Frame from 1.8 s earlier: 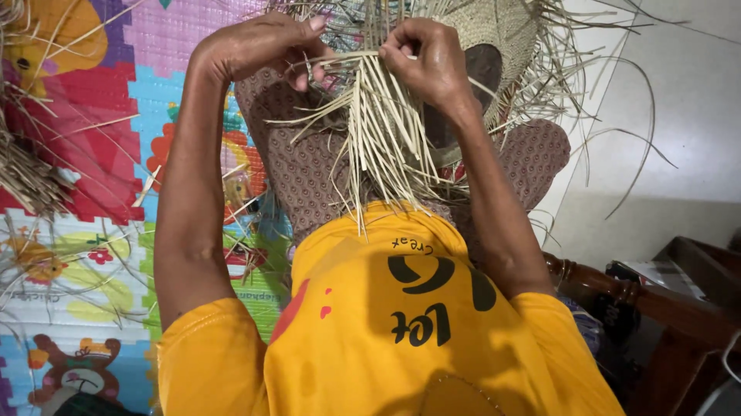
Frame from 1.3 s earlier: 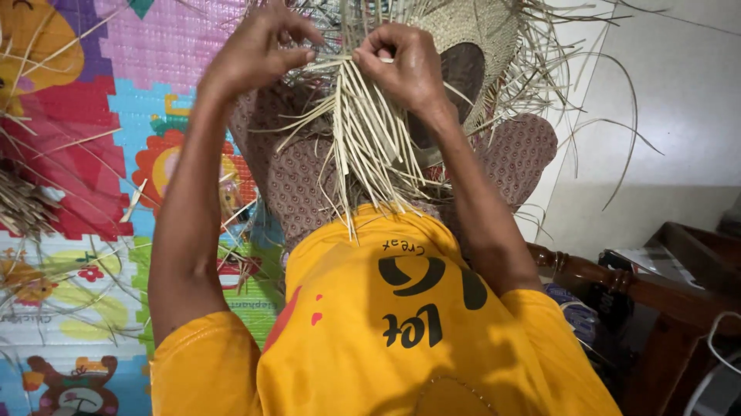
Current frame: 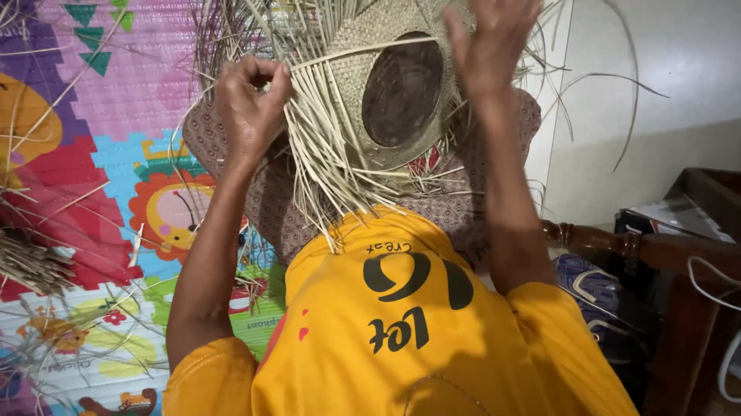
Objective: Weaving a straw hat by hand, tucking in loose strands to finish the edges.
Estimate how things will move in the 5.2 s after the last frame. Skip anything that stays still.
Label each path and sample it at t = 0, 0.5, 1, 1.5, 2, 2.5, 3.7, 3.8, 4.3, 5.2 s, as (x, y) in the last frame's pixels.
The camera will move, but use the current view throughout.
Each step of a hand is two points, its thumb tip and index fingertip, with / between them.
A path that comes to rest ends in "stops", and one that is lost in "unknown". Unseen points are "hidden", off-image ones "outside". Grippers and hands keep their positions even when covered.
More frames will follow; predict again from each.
unfinished woven straw hat: (373, 79) (374, 69) stops
left hand: (278, 64)/(281, 80) (278, 68)/(273, 79) (279, 72)/(276, 78) (285, 66)/(274, 72) (316, 54)/(279, 48) (321, 55)/(305, 53) (318, 54)/(305, 57) (318, 55)/(309, 61) (323, 51)/(301, 44) (322, 56)/(306, 55)
right hand: (433, 15)/outside (336, 98)/(336, 83) (348, 61)/(345, 49) (327, 56)/(342, 48) (327, 53)/(340, 56) (350, 115)/(337, 91) (341, 85)/(342, 70) stops

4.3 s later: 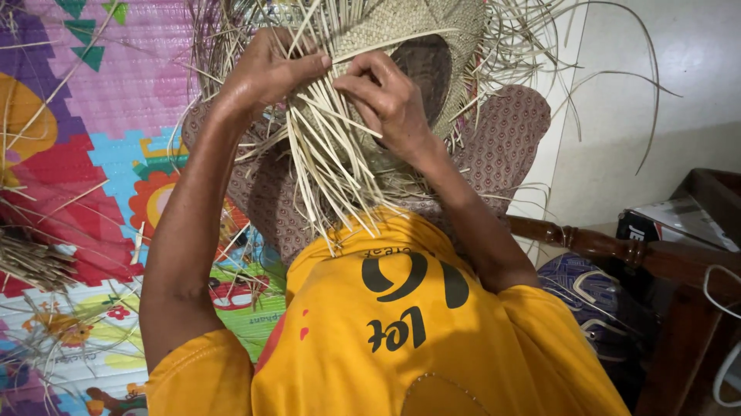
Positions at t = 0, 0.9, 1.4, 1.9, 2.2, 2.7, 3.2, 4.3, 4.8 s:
left hand: (329, 59)/(306, 48) (328, 62)/(311, 61) (331, 64)/(308, 79) (321, 66)/(320, 68) (326, 65)/(321, 64) (323, 63)/(311, 66) (322, 68)/(323, 65) (330, 60)/(320, 73) (335, 54)/(323, 60)
right hand: (342, 87)/(340, 75) (346, 86)/(345, 74) (327, 57)/(332, 50) (333, 54)/(342, 39) (338, 56)/(342, 45) (331, 86)/(336, 79) (332, 63)/(335, 50) (350, 54)/(358, 42) (345, 88)/(340, 77)

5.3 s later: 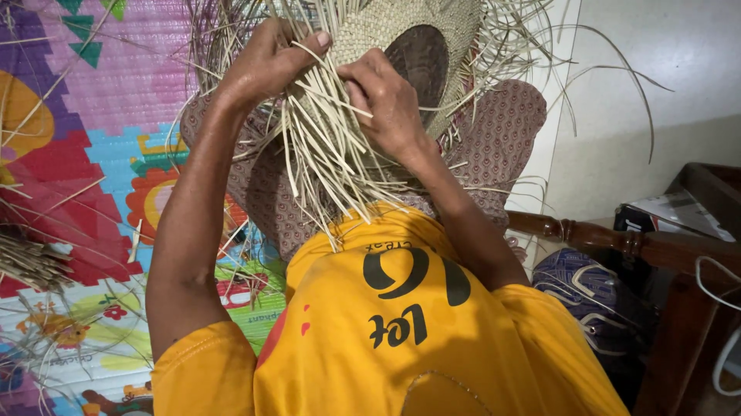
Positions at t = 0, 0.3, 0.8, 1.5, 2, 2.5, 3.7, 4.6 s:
left hand: (328, 36)/(308, 53) (320, 59)/(310, 56) (314, 57)/(314, 60) (324, 60)/(323, 61) (328, 56)/(316, 65) (319, 59)/(319, 55) (329, 53)/(322, 64) (328, 48)/(317, 52)
right hand: (347, 82)/(341, 70) (364, 60)/(359, 52) (358, 27)/(363, 19) (348, 29)/(340, 21) (342, 71)/(336, 67) (323, 38)/(325, 28) (351, 91)/(354, 91) (455, 149)/(457, 153)

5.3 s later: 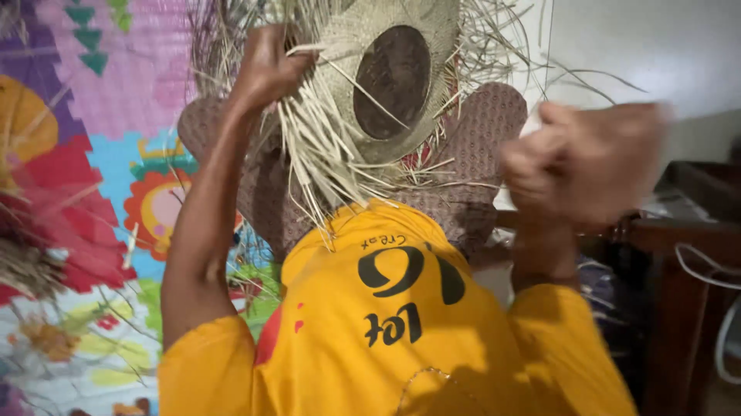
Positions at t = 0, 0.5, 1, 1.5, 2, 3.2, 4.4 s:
unfinished woven straw hat: (364, 74) (356, 64) (350, 65) (347, 60) stops
left hand: (308, 47)/(288, 50) (284, 57)/(270, 35) (291, 48)/(285, 64) (299, 43)/(295, 43) (300, 43)/(272, 24) (298, 48)/(298, 43) (301, 33)/(296, 43)
right hand: (530, 162)/(518, 174) (330, 77)/(317, 64) (312, 49)/(311, 44) (304, 30)/(306, 40) (310, 43)/(314, 40) (318, 15)/(309, 2) (317, 68)/(322, 60)

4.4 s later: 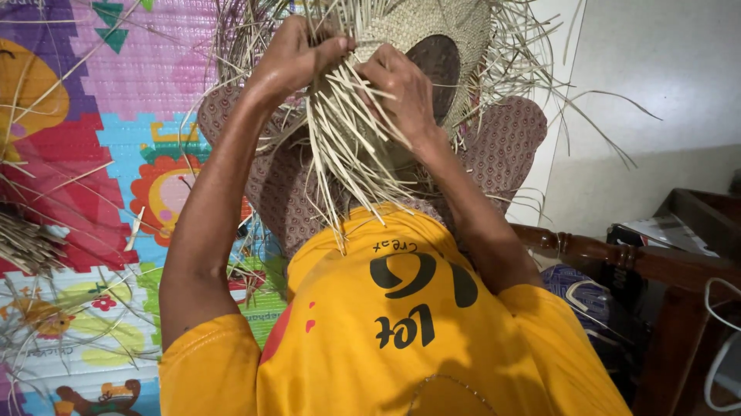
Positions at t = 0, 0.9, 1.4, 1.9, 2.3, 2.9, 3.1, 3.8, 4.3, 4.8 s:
left hand: (351, 43)/(342, 51) (345, 47)/(347, 33) (325, 56)/(311, 75) (327, 53)/(310, 74) (333, 51)/(311, 75) (329, 59)/(324, 69) (331, 58)/(325, 69) (332, 59)/(329, 68) (332, 58)/(329, 61) (330, 48)/(327, 51)
right hand: (355, 77)/(362, 69) (360, 79)/(360, 63) (360, 83)/(365, 80) (375, 104)/(373, 112) (379, 122)/(370, 114) (349, 56)/(347, 44) (339, 50)/(343, 47) (341, 71)/(339, 62) (335, 42)/(331, 40) (337, 54)/(340, 56)

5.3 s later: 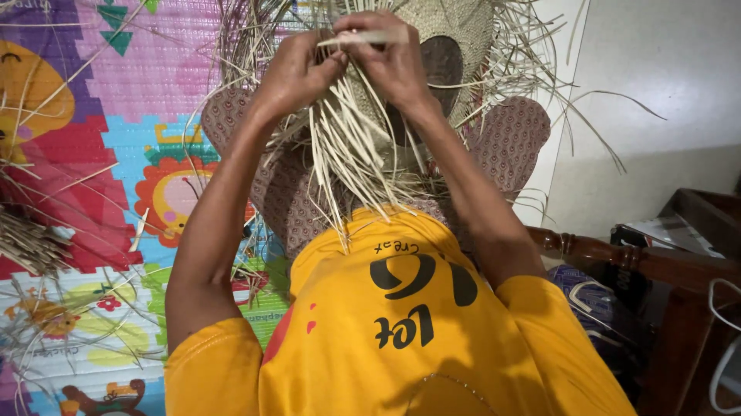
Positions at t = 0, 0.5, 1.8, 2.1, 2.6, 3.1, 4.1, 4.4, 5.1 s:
left hand: (340, 58)/(345, 58) (355, 51)/(349, 51) (318, 60)/(318, 39) (315, 68)/(311, 54) (319, 71)/(307, 63) (318, 69)/(308, 51) (316, 59)/(312, 51) (321, 65)/(319, 51) (325, 62)/(321, 69)
right hand: (344, 33)/(339, 25) (355, 79)/(356, 71) (355, 93)/(350, 89) (354, 83)/(352, 61) (311, 70)/(313, 52) (323, 76)/(320, 67) (331, 65)/(327, 72) (320, 47)/(321, 41) (328, 66)/(328, 63)

